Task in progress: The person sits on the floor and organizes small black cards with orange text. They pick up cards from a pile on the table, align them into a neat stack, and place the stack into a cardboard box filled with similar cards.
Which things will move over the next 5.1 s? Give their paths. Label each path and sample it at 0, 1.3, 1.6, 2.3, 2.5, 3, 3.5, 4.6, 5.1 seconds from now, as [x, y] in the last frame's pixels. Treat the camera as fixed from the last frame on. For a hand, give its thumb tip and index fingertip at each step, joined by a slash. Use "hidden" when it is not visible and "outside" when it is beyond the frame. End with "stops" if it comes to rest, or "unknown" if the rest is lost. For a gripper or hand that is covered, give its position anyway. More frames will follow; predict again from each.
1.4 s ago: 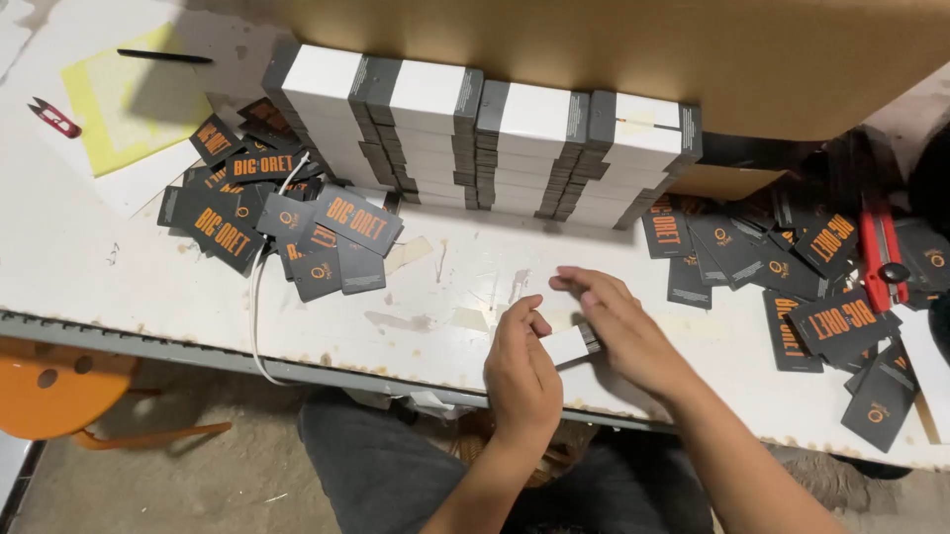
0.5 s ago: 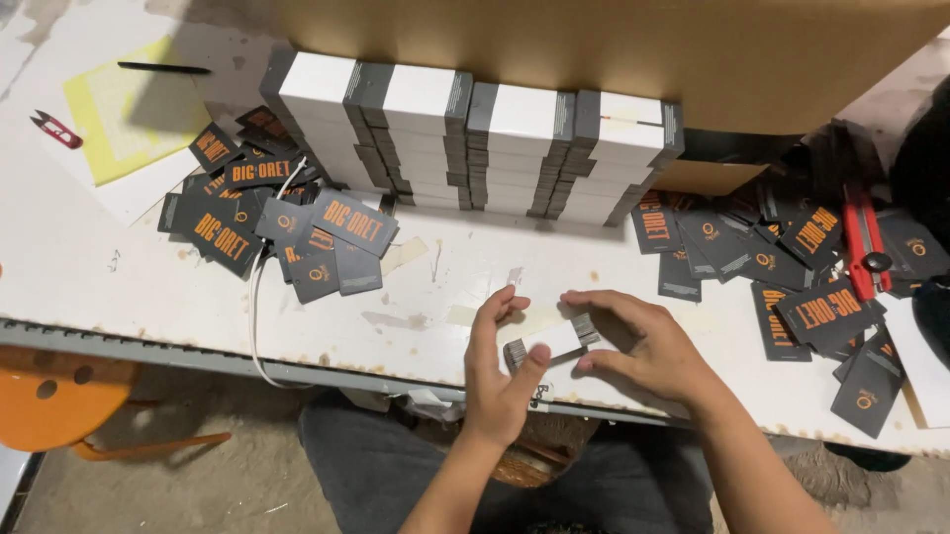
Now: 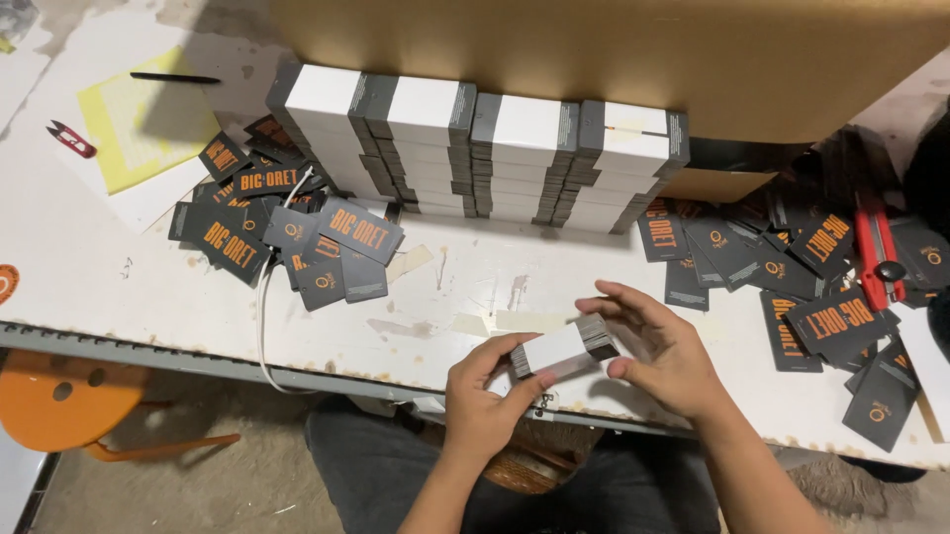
stack of black cards with white paper band: [561, 350] [598, 366] [582, 370] [582, 379] [582, 375] [584, 374] [581, 377] [587, 373] [590, 368]
left hand: [550, 373]/[538, 341] [604, 385]/[596, 352] [607, 384]/[594, 340] [548, 333]/[579, 363] [521, 348]/[521, 327] [542, 342]/[567, 288] [511, 351]/[529, 286] [557, 315]/[552, 277] [584, 396]/[585, 346]
right hand: [607, 369]/[600, 286] [632, 288]/[546, 220] [589, 279]/[536, 273] [594, 402]/[583, 372] [584, 390]/[581, 352] [690, 351]/[594, 276] [694, 349]/[589, 276] [603, 300]/[558, 287] [598, 398]/[592, 334]

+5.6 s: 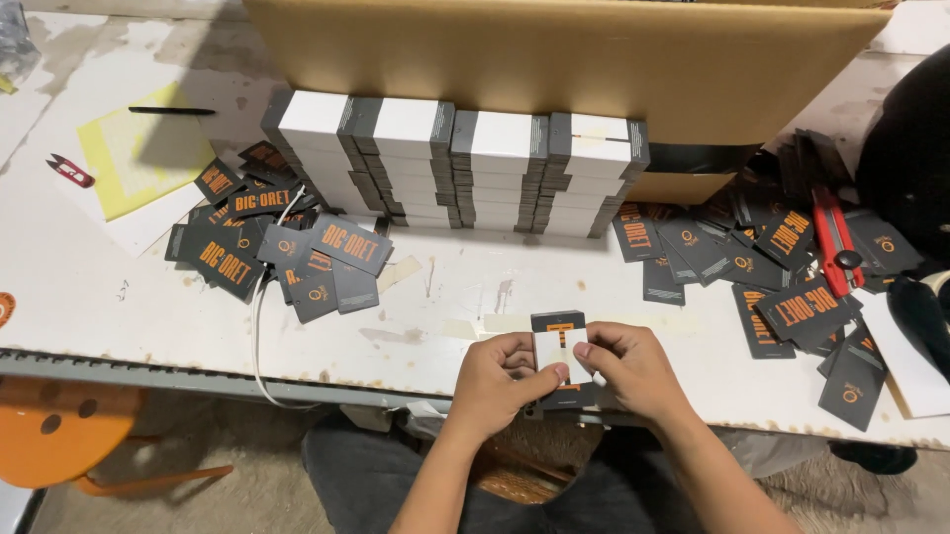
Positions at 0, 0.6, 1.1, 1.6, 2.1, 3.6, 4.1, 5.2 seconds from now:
stack of black cards with white paper band: [563, 357] [563, 353] [562, 354] [563, 353] [560, 352] [534, 345] [531, 348] [536, 341]
left hand: [566, 369]/[543, 374] [567, 370]/[564, 351] [551, 356]/[567, 353] [557, 359]/[558, 370] [557, 356]/[557, 365] [528, 380]/[521, 307] [527, 381]/[512, 304] [522, 371]/[515, 318]
right hand: [578, 346]/[594, 371] [571, 330]/[590, 361] [578, 345]/[571, 356] [586, 345]/[583, 362] [580, 335]/[556, 345] [553, 380]/[536, 294] [540, 397]/[518, 300] [660, 259]/[642, 233]

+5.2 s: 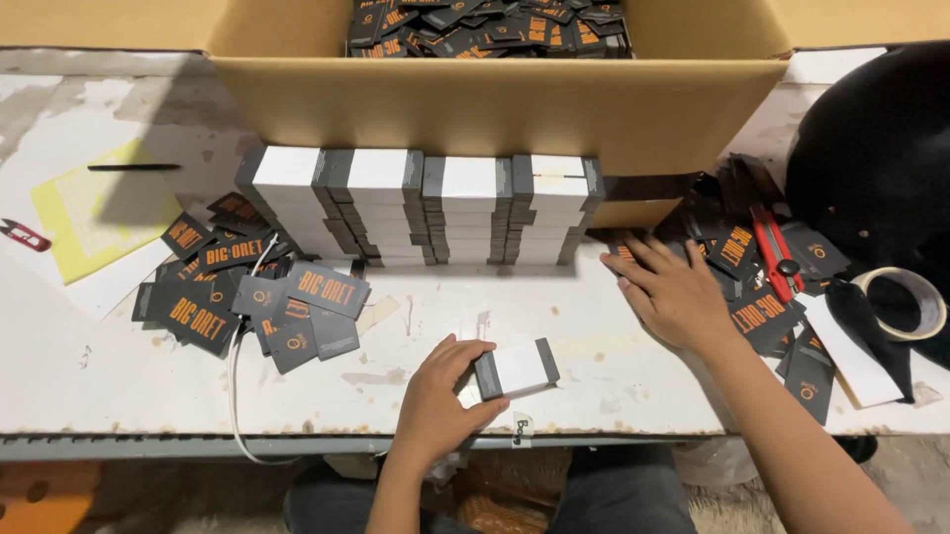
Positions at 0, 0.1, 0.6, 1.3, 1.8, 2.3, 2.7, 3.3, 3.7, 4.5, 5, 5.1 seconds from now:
stack of black cards with white paper band: [517, 369] [516, 368] [517, 367] [608, 309] [610, 243] [617, 239] [614, 240] stops
thin bunch of black cards: hidden hidden hidden hidden hidden hidden hidden hidden hidden [663, 245] [570, 289] [565, 290]
left hand: [506, 400]/[494, 348] [505, 399]/[494, 347] [507, 399]/[493, 346] [606, 356]/[559, 296] [576, 349]/[562, 327] [576, 348]/[562, 325] [615, 324]/[576, 291] [623, 301]/[582, 262] [610, 298]/[582, 263] [622, 304]/[602, 266] [565, 238]/[614, 241] [590, 263]/[609, 254]
right hand: [624, 281]/[605, 257] [646, 284]/[633, 257] [625, 286]/[613, 249] [613, 328]/[614, 309] [612, 259]/[602, 242] [600, 265]/[596, 248] [607, 266]/[592, 248] [646, 254]/[641, 252] [653, 250]/[650, 248] [693, 242]/[698, 225] [570, 327]/[579, 288] [566, 317]/[580, 281]

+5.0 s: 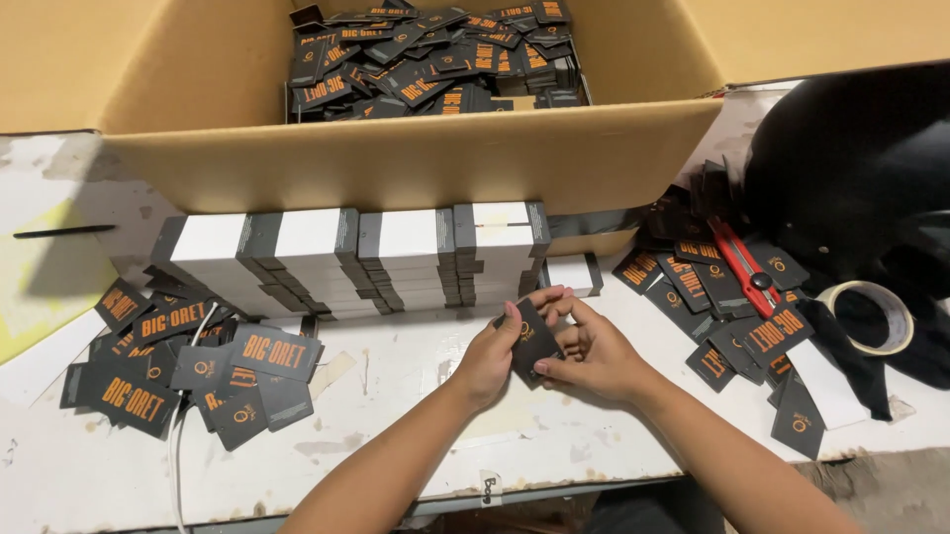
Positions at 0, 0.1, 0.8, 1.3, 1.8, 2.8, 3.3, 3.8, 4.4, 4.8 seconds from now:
thin bunch of black cards: [528, 340] [523, 340] [505, 360] [546, 369] [540, 385] [549, 340] [535, 319] [530, 324] [543, 346] [542, 347]
single black card with orange logo: hidden hidden hidden hidden hidden hidden [390, 377] [313, 371] stops
left hand: [514, 295]/[568, 289] [543, 318]/[564, 303] [500, 311]/[528, 346] [511, 319]/[577, 350] [522, 313]/[572, 356] [563, 362]/[573, 347] [529, 319]/[559, 325] [517, 306]/[556, 314] [533, 316]/[563, 322] [529, 316]/[563, 327]
right hand: [534, 374]/[541, 332] [529, 366]/[541, 326] [633, 309]/[624, 295] [559, 323]/[548, 315] [538, 424]/[537, 347] [548, 393]/[564, 352] [410, 407]/[390, 398] [402, 398]/[422, 390] [679, 237]/[675, 227] [667, 254]/[675, 244]

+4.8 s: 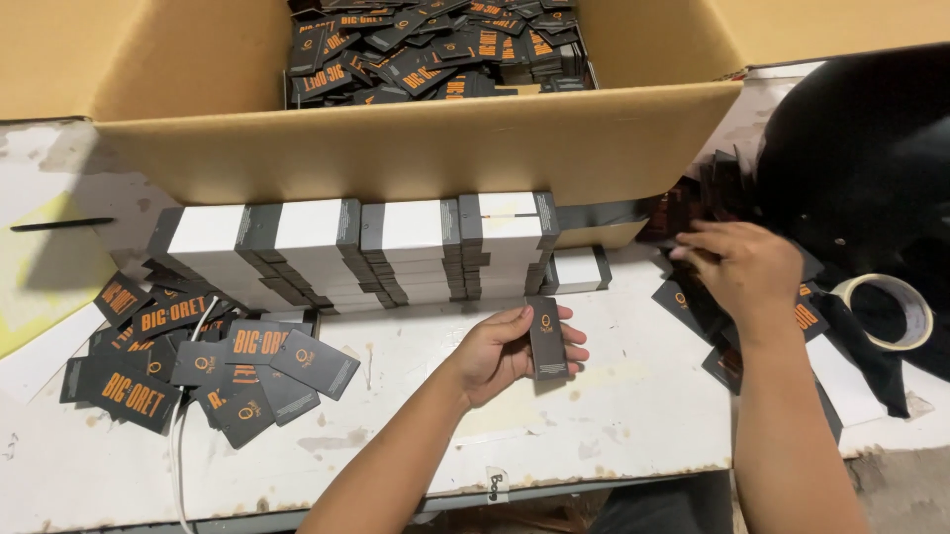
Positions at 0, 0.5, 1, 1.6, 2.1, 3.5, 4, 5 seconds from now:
thin bunch of black cards: [546, 340] [537, 327] [549, 352] [544, 356] [523, 317] [547, 358] [545, 360] [538, 338]
left hand: [533, 308]/[568, 319] [513, 302]/[542, 314] [548, 340]/[563, 315] [556, 363]/[565, 334] [533, 308]/[532, 296] [562, 364]/[567, 338] [561, 363]/[569, 342] [544, 329]/[558, 315]
right hand: [675, 245]/[683, 234] [545, 371]/[548, 353] [549, 402]/[567, 357] [543, 410]/[546, 346] [543, 339]/[540, 330] [672, 235]/[690, 206] [636, 244]/[671, 230] [672, 280]/[678, 279]

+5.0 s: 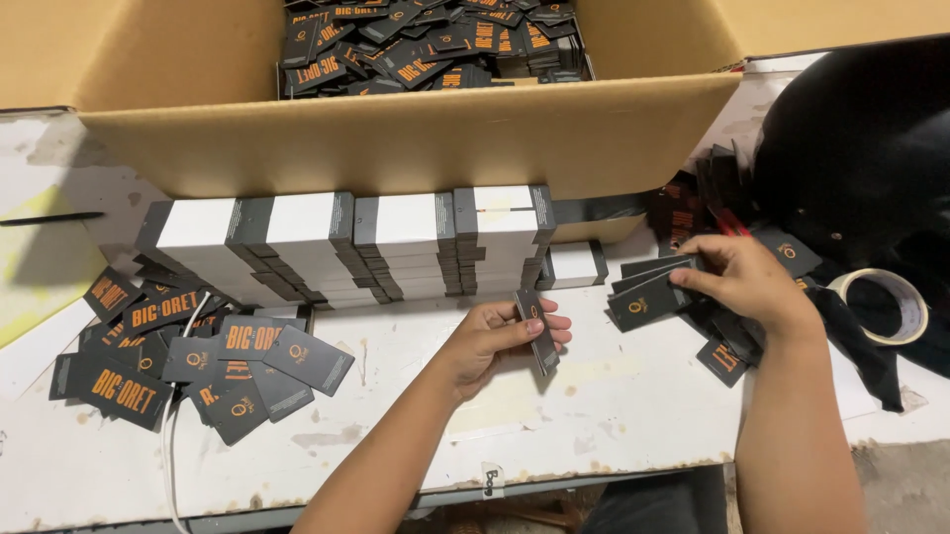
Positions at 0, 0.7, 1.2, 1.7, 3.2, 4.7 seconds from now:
left hand: [542, 325]/[556, 311] [541, 336]/[545, 305] [563, 350]/[564, 319] [560, 350]/[562, 327] [555, 361]/[554, 307] [549, 319]/[556, 317]
right hand: [671, 276]/[677, 274] [583, 317]/[582, 290] [555, 393]/[555, 334] [545, 401]/[557, 354] [598, 313]/[598, 291] [540, 395]/[552, 340]

